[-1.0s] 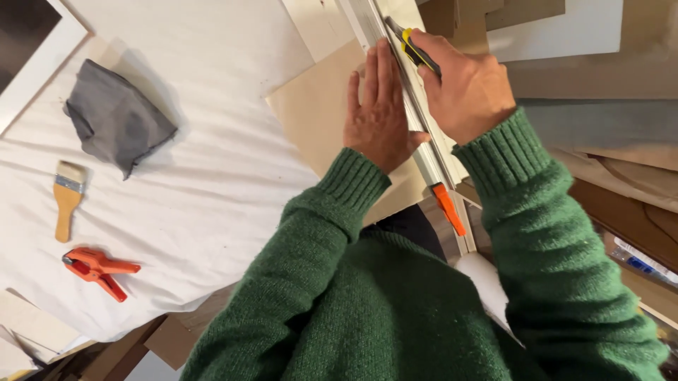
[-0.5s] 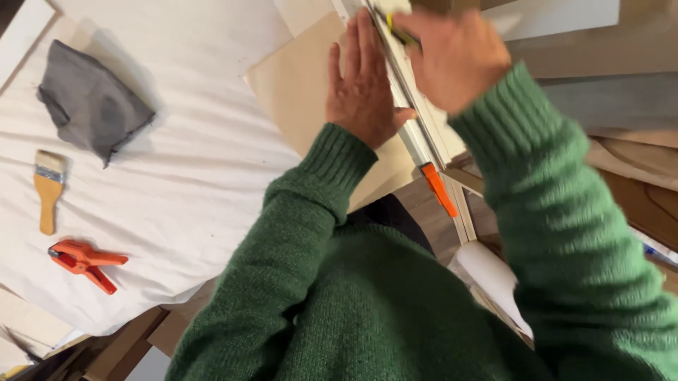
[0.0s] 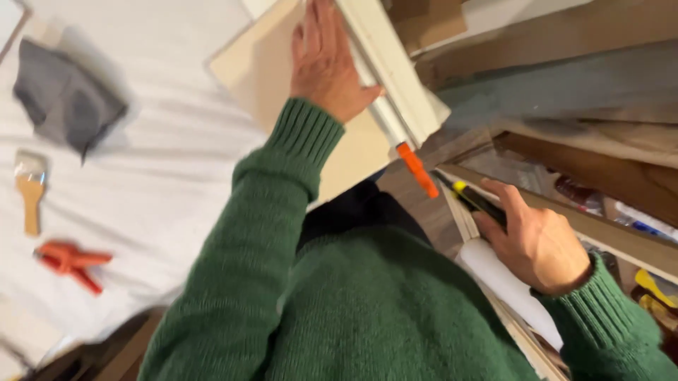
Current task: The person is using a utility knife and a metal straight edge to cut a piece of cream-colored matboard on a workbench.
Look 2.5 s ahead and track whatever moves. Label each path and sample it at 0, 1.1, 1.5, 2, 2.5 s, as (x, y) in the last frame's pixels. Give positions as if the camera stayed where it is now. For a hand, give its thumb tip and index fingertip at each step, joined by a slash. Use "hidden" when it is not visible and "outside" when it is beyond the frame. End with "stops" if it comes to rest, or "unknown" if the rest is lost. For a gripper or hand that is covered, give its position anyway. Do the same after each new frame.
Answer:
yellow and black utility knife: (476, 199) (186, 177) (186, 177) (186, 177) hidden
orange spring clamp: (416, 169) (406, 150) (365, 219) (122, 167) (107, 133)
left hand: (383, 86)/(325, 3) (381, 82)/(329, 13) (376, 77)/(318, 8) (372, 76)/(313, 5) (383, 83)/(320, 1)
right hand: (473, 215)/(477, 188) (402, 169)/(411, 162) (371, 236)/(373, 212) (194, 249)/(184, 212) (310, 237)/(301, 224)

